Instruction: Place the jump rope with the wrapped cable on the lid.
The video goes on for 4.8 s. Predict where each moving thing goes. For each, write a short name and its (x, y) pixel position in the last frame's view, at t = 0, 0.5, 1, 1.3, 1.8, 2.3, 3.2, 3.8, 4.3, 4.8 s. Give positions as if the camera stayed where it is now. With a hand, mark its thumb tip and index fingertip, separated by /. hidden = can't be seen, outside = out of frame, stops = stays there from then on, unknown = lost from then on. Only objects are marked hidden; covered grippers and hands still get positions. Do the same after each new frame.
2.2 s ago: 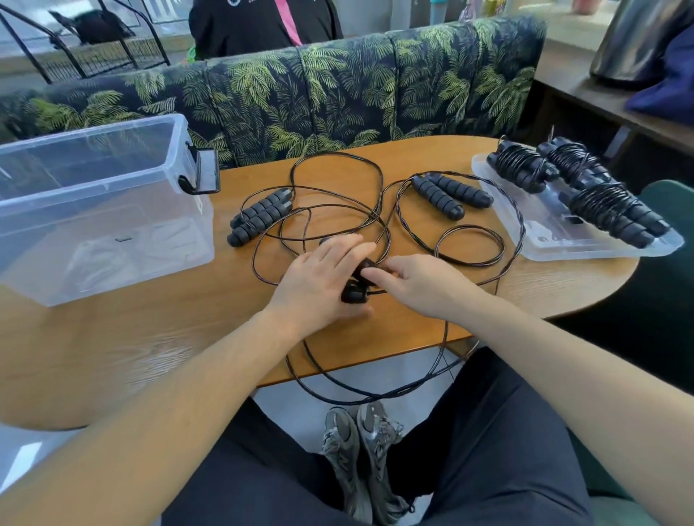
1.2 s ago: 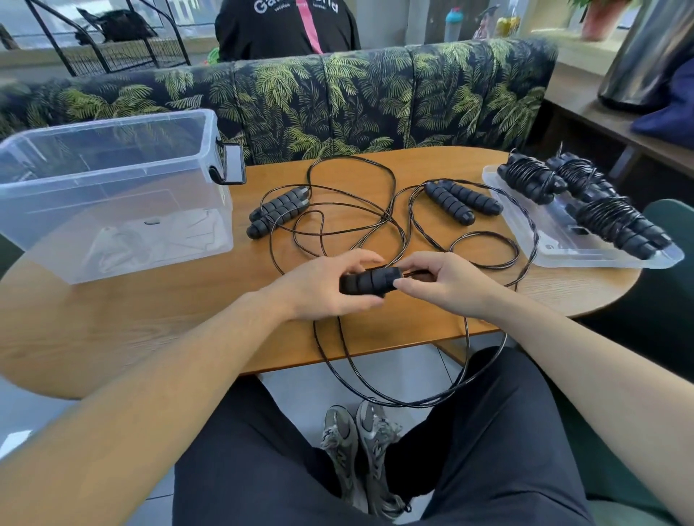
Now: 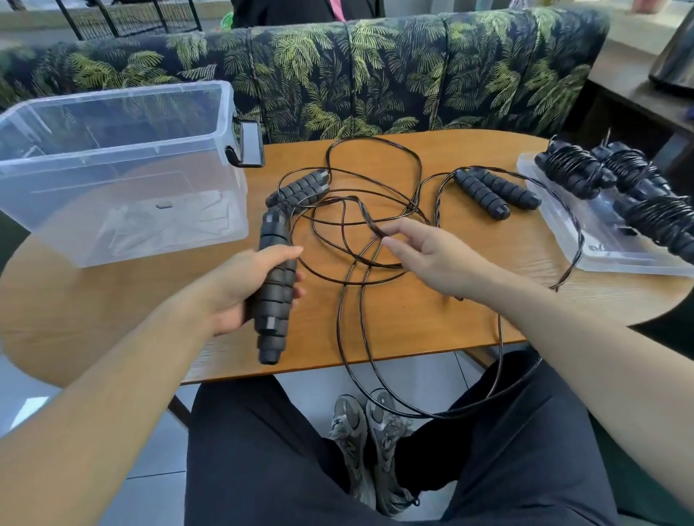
black jump rope with foam handles: (275, 287) (307, 275) (311, 265) (280, 252) (317, 271) (290, 258) (267, 246) (295, 273) (300, 232) (286, 231)
left hand: (307, 254)/(303, 265) (321, 239)/(333, 256) (327, 253)/(332, 248) (302, 238)/(295, 241) (337, 278)/(347, 278) (313, 270)/(314, 263) (303, 250)/(295, 237) (308, 277)/(320, 279) (297, 240)/(312, 230) (306, 245)/(309, 241)
right hand: (386, 239)/(372, 234) (345, 253)/(333, 254) (359, 274)/(350, 279) (372, 295)/(387, 295) (349, 278)/(343, 277) (348, 272)/(359, 257) (331, 200)/(327, 222) (393, 183)/(389, 192) (370, 204)/(367, 212) (305, 274)/(290, 245)

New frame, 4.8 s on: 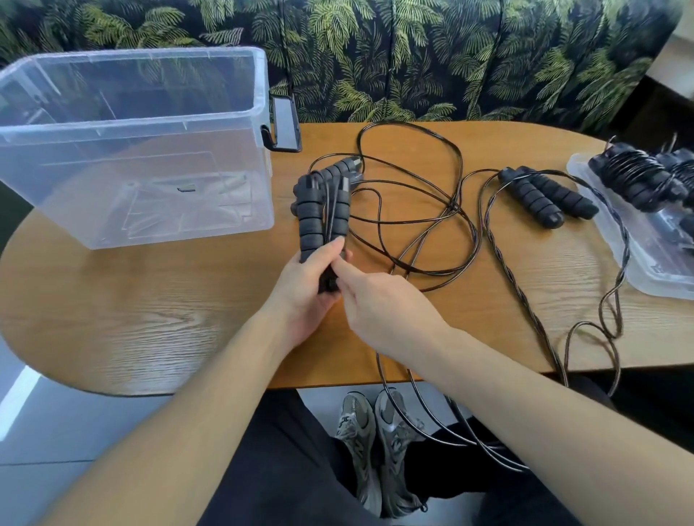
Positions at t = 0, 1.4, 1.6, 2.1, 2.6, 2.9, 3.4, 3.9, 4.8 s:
black jump rope with foam handles: (323, 228) (391, 305) (380, 287) (354, 247) (341, 232) (370, 244) (398, 281) (389, 287) (350, 246)
left hand: (343, 244)/(345, 240) (371, 329)/(379, 314) (367, 307)/(368, 318) (350, 279)/(359, 253) (346, 280)/(348, 258) (347, 290)/(367, 267) (367, 306)/(372, 277) (367, 300)/(375, 273) (337, 278)/(352, 260)
right hand: (343, 279)/(327, 245) (342, 253)/(359, 259) (303, 244)/(326, 263) (347, 287)/(326, 278) (379, 282)/(380, 309) (377, 279)/(414, 292) (377, 250)/(389, 267) (356, 247)/(374, 272) (367, 268)/(374, 291)

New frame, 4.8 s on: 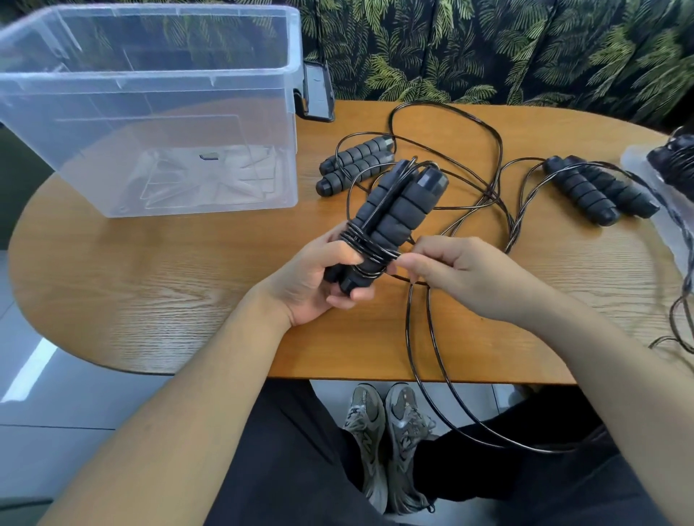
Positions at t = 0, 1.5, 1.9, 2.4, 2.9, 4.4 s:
black jump rope with foam handles: (385, 228) (429, 275) (381, 254) (388, 233) (392, 228) (424, 276)
left hand: (368, 263)/(384, 244) (396, 300)/(390, 271) (379, 273)/(394, 240) (369, 272)/(391, 238) (376, 226)/(396, 237) (420, 268)/(425, 265)
right hand: (404, 253)/(408, 280) (390, 224)/(399, 223) (363, 227)/(367, 236) (401, 245)/(423, 225) (435, 271)/(416, 272) (395, 228)/(412, 237)

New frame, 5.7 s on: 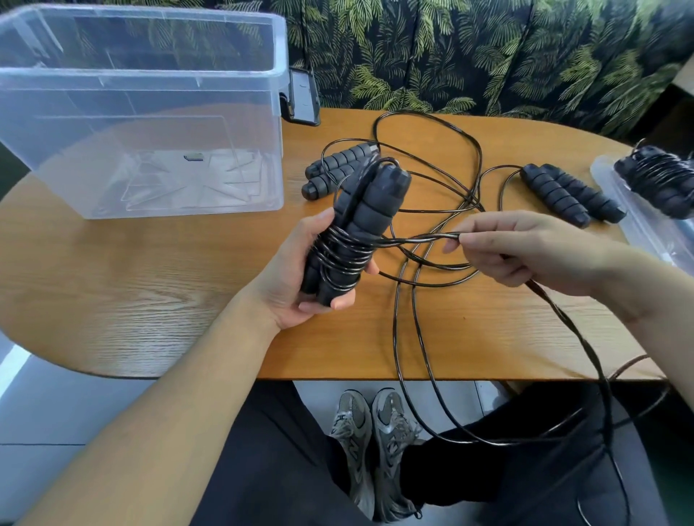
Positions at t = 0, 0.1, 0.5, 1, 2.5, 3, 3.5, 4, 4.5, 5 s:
black jump rope with foam handles: (355, 233) (363, 238) (410, 284) (403, 285) (374, 259) (407, 297) (403, 294) (391, 269) (379, 259) (385, 270)
left hand: (340, 217)/(382, 243) (349, 223)/(388, 250) (409, 276)/(413, 276) (406, 273)/(416, 260) (368, 233)/(397, 260) (421, 291)/(425, 266) (425, 279)/(426, 257) (401, 250)/(400, 265) (373, 222)/(406, 265) (385, 243)/(408, 273)
right hand: (459, 237)/(446, 256) (459, 237)/(443, 254) (413, 238)/(421, 242) (397, 224)/(399, 248) (420, 227)/(447, 242) (418, 260)/(431, 255) (402, 227)/(422, 258) (416, 250)/(384, 218) (458, 281)/(417, 245) (455, 274)/(440, 263)

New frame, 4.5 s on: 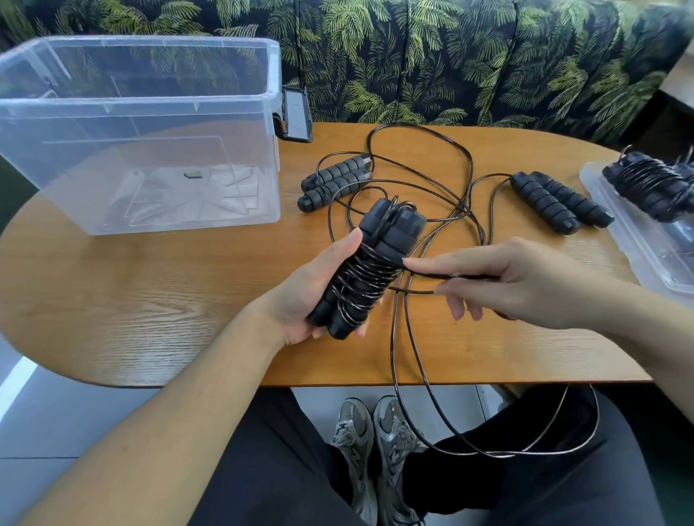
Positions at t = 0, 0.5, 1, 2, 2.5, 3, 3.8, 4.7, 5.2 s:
black jump rope with foam handles: (368, 269) (376, 279) (385, 264) (387, 274) (390, 273) (394, 274) (399, 278) (400, 280) (403, 283)
left hand: (363, 233)/(395, 273) (374, 253)/(398, 281) (390, 245)/(412, 262) (388, 251)/(399, 260) (394, 240)/(394, 258) (404, 252)/(404, 254) (405, 255)/(404, 258) (414, 254)/(407, 258) (421, 257)/(415, 259)
right hand: (442, 288)/(402, 255) (441, 281)/(428, 271) (454, 219)/(435, 214) (458, 222)/(456, 201) (456, 257)/(455, 226) (453, 260)/(446, 232) (446, 253)/(442, 230) (448, 254)/(447, 238) (451, 252)/(455, 251)

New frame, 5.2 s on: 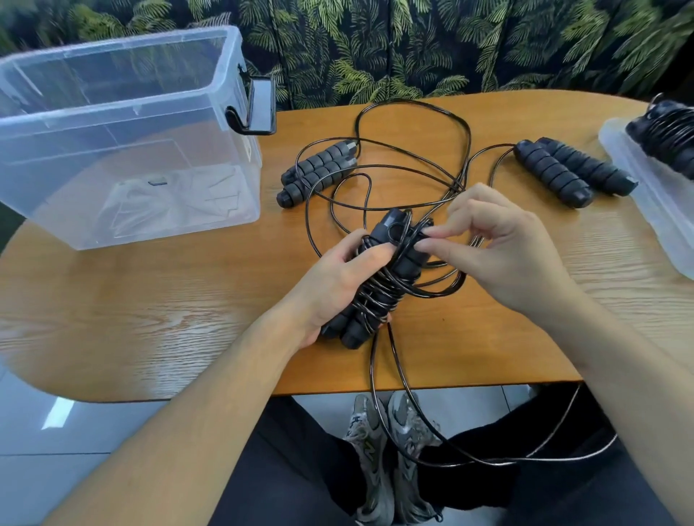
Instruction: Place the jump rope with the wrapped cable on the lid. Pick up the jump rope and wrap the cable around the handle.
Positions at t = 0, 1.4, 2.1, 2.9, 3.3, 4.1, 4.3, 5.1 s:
black jump rope with foam handles: (377, 280) (400, 243) (421, 219) (619, 239) outside outside outside outside
left hand: (395, 250)/(394, 251) (430, 250)/(402, 210) (447, 237)/(414, 187) (685, 204)/(656, 191) outside (683, 195)/(673, 195) (579, 219)/(581, 222) (462, 259)/(450, 243)
right hand: (423, 243)/(432, 241) (474, 196)/(466, 203) (532, 174)/(500, 204) (682, 176)/(668, 166) outside outside (631, 238)/(623, 213) (538, 174)/(584, 141)

